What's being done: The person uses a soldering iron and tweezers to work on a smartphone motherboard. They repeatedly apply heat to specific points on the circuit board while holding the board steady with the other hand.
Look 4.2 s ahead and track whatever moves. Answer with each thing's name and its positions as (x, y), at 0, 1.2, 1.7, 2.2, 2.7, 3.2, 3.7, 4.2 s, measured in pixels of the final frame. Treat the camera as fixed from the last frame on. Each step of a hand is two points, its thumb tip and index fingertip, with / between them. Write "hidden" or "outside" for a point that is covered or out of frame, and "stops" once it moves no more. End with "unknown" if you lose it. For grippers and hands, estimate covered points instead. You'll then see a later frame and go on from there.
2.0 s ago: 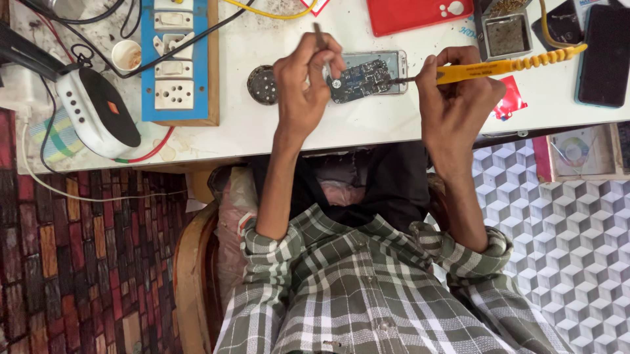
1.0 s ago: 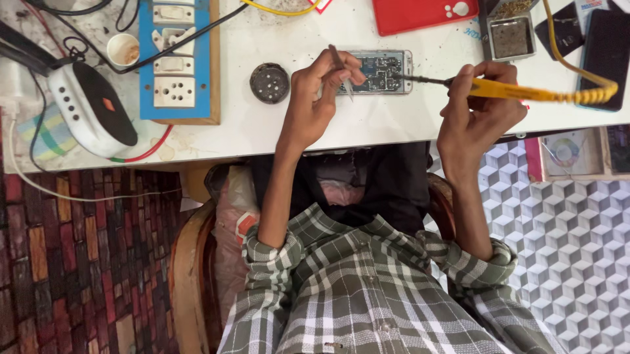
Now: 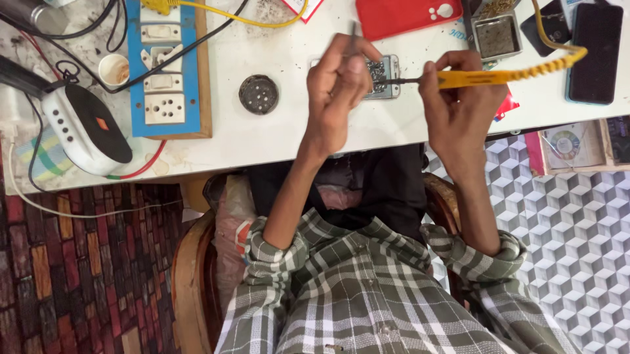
yellow soldering iron: (471, 78) (461, 43) (460, 55) (457, 59) (462, 62) (457, 45) (476, 55) (484, 76)
metal tweezers: (352, 41) hidden hidden hidden (437, 66) (418, 66) (368, 65) (329, 65)
left hand: (359, 56)/(380, 58) (468, 57)/(459, 45) (461, 67)/(459, 50) (467, 78)/(466, 58) (467, 79)/(465, 58) (464, 62)/(462, 36) (471, 72)/(476, 42) (319, 24)/(347, 34)
right hand: (426, 66)/(434, 75) (576, 72)/(621, 61) (572, 72)/(614, 69) (576, 67)/(613, 60) (585, 60)/(624, 52) (546, 96)/(564, 98) (431, 58)/(457, 46) (477, 49)/(469, 64)

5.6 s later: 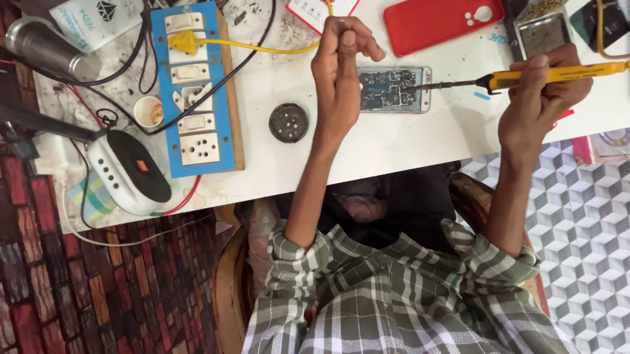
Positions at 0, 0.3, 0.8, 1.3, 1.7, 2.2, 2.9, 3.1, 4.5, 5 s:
yellow soldering iron: (517, 78) (508, 80) (508, 81) (512, 79) (505, 78) (502, 75) (496, 74) (506, 78) (499, 87) (508, 90)
metal tweezers: (343, 34) (366, 64) hidden hidden hidden (301, 133) (373, 123) (352, 111) (345, 90) (338, 96)
smartphone motherboard: (384, 89) (384, 89) (381, 93) (377, 94) (374, 99) (365, 95) (364, 90) (364, 90) (371, 94) (372, 94)
left hand: (346, 31)/(365, 41) (369, 67)/(385, 76) (372, 109)/(357, 72) (356, 97)/(349, 65) (354, 104)/(346, 72) (361, 118)/(350, 85) (375, 130)/(382, 113) (357, 122)/(377, 107) (354, 87)/(367, 81) (347, 95)/(355, 83)
right hand: (541, 58)/(520, 81) (532, 60)/(514, 85) (532, 59)/(513, 82) (530, 54)/(513, 79) (514, 58)/(511, 73) (509, 54)/(504, 70) (502, 54)/(495, 73) (533, 56)/(513, 68) (530, 70)/(515, 85) (544, 70)/(516, 86)

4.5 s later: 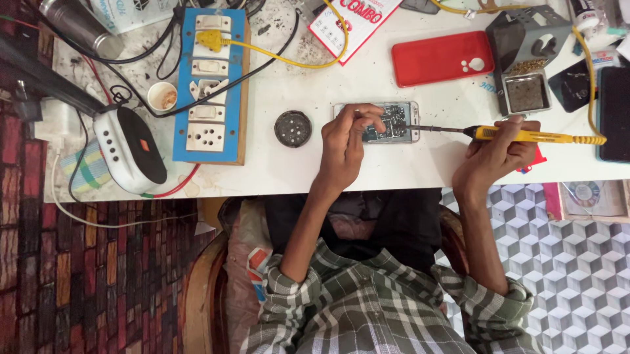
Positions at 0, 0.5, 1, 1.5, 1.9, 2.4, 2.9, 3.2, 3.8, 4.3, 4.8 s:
yellow soldering iron: (492, 133) (499, 136) (503, 122) (496, 137) (487, 139) (486, 136) (483, 134) stops
left hand: (367, 114)/(379, 111) (359, 120)/(368, 111) (360, 115)/(372, 111) (353, 99)/(368, 87) (366, 106)/(380, 95) (356, 114)/(371, 111) (355, 114)/(367, 113) (354, 129)/(368, 124) (368, 114)/(378, 85) (377, 115)/(390, 106) (376, 120)/(385, 117)
right hand: (520, 121)/(506, 133) (532, 123)/(506, 134) (518, 122)/(505, 117) (511, 122)/(500, 132) (497, 126)/(486, 133) (497, 122)/(489, 129) (495, 120)/(484, 131) (497, 119)/(487, 128) (494, 117)/(483, 126) (494, 114)/(482, 123) (490, 117)/(484, 124)

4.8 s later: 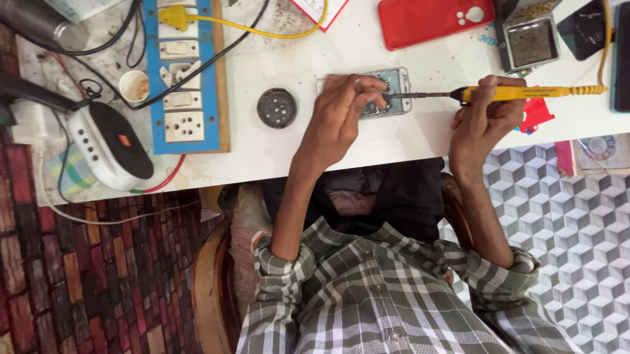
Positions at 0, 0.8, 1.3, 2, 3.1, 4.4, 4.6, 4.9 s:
yellow soldering iron: (486, 93) (487, 95) (489, 95) (497, 96) (498, 86) (496, 100) (500, 99) (493, 100)
metal tweezers: (360, 89) (350, 99) stops
left hand: (367, 93)/(377, 89) (355, 101)/(363, 101) (356, 103)/(362, 104) (355, 104)/(362, 102) (346, 105)/(357, 99) stops
right hand: (494, 79)/(488, 87) (496, 78)/(491, 86) (495, 78)/(490, 89) (519, 83)/(500, 92) (522, 82)/(503, 83) (522, 85)/(504, 96) (526, 86)/(506, 95) (518, 84)/(498, 97)

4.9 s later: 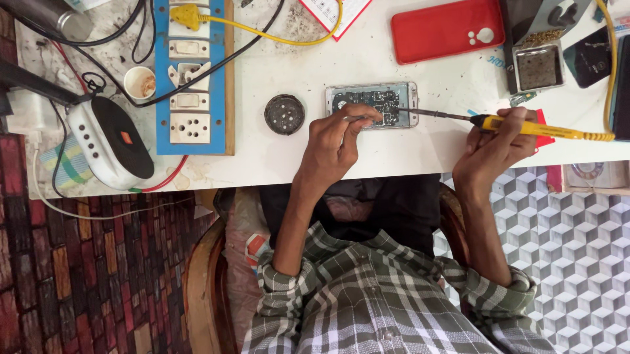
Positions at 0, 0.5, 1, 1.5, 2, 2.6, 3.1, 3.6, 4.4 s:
yellow soldering iron: (500, 123) (502, 120) (498, 117) (496, 119) (497, 123) (506, 114) (520, 104) (506, 108) (508, 111)
metal tweezers: (358, 118) (360, 117) (364, 116) (363, 115) (365, 107) (355, 109) (353, 108) (354, 109) (364, 94)
left hand: (357, 118)/(370, 113) (356, 119)/(372, 111) (362, 117)/(376, 110) (364, 117)/(374, 112) (375, 110)/(379, 115) (357, 115)/(361, 118) (352, 118)/(366, 117) (356, 117)/(364, 118) (363, 98)/(383, 96)
right hand: (526, 109)/(504, 119) (527, 110)/(503, 119) (514, 104)/(498, 112) (508, 107)/(494, 116) (506, 108)/(494, 116) (529, 104)/(501, 107) (534, 91)/(514, 100) (521, 91)/(509, 102) (520, 94)/(508, 109)

